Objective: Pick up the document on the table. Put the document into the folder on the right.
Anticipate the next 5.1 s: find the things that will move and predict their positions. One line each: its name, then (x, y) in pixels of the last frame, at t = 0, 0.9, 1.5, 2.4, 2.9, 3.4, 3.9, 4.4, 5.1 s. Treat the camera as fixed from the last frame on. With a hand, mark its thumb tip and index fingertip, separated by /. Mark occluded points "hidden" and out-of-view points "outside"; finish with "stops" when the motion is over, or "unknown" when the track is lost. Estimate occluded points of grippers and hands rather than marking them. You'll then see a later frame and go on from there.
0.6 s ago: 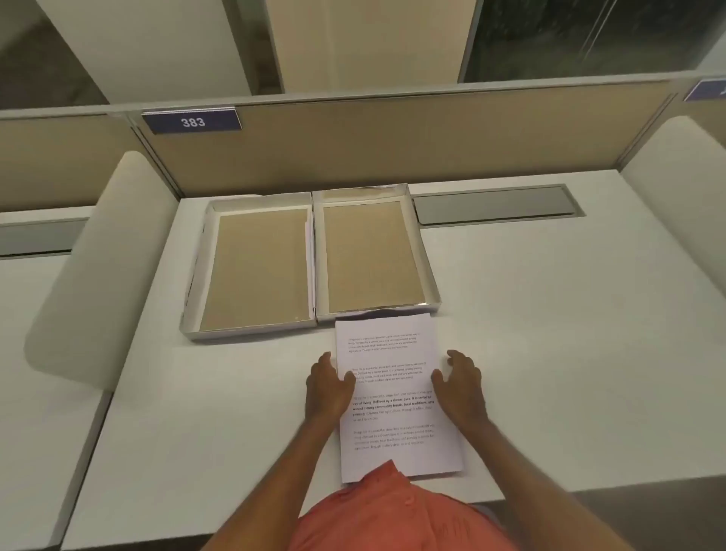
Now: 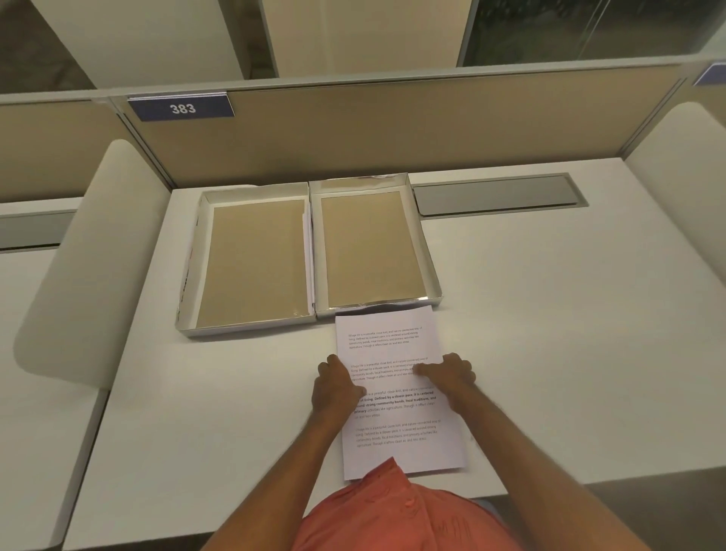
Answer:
stack of printed white paper: (395, 387) (395, 387) (394, 372) (409, 338) (407, 335) (380, 208) (366, 215) (369, 215) (363, 211)
left hand: (365, 391)/(337, 368) (365, 391)/(337, 367) (352, 352)/(348, 338) (360, 339)/(367, 312) (354, 361)/(361, 335) (345, 274)/(344, 253) (337, 266)/(334, 261) (344, 270)/(329, 248) (344, 271)/(334, 251)
right hand: (415, 368)/(442, 364) (422, 374)/(423, 366) (430, 350)/(433, 337) (451, 346)/(442, 318) (440, 355)/(433, 332) (428, 257)/(433, 237) (406, 255)/(406, 243) (405, 263)/(404, 242) (382, 266)/(384, 247)

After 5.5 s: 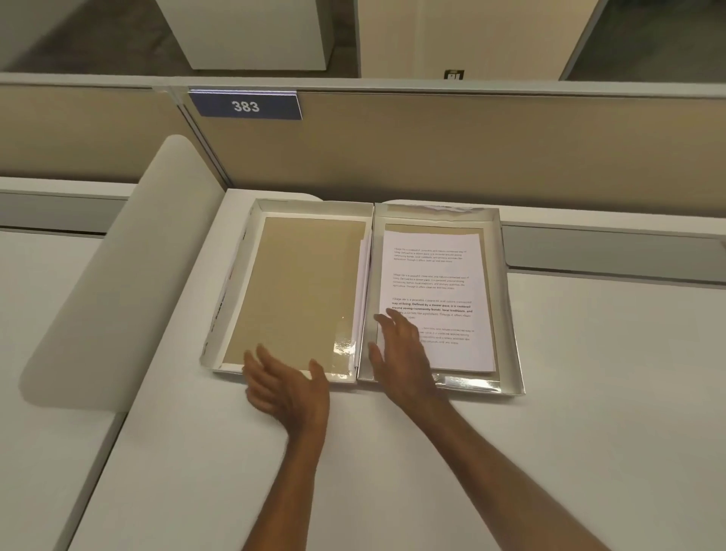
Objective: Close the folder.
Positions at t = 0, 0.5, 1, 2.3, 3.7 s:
hinged cardboard box folder: (368, 291) (367, 291) (390, 287) (436, 285) (434, 296)
left hand: (314, 366)/(259, 357) (298, 379)/(256, 372) (360, 368)/(323, 345) (371, 356)/(358, 329) (365, 359)/(359, 333)
right hand: (372, 346)/(378, 318) (353, 362)/(355, 331) (391, 357)/(389, 337) (518, 356)/(514, 347) (519, 366)/(505, 359)

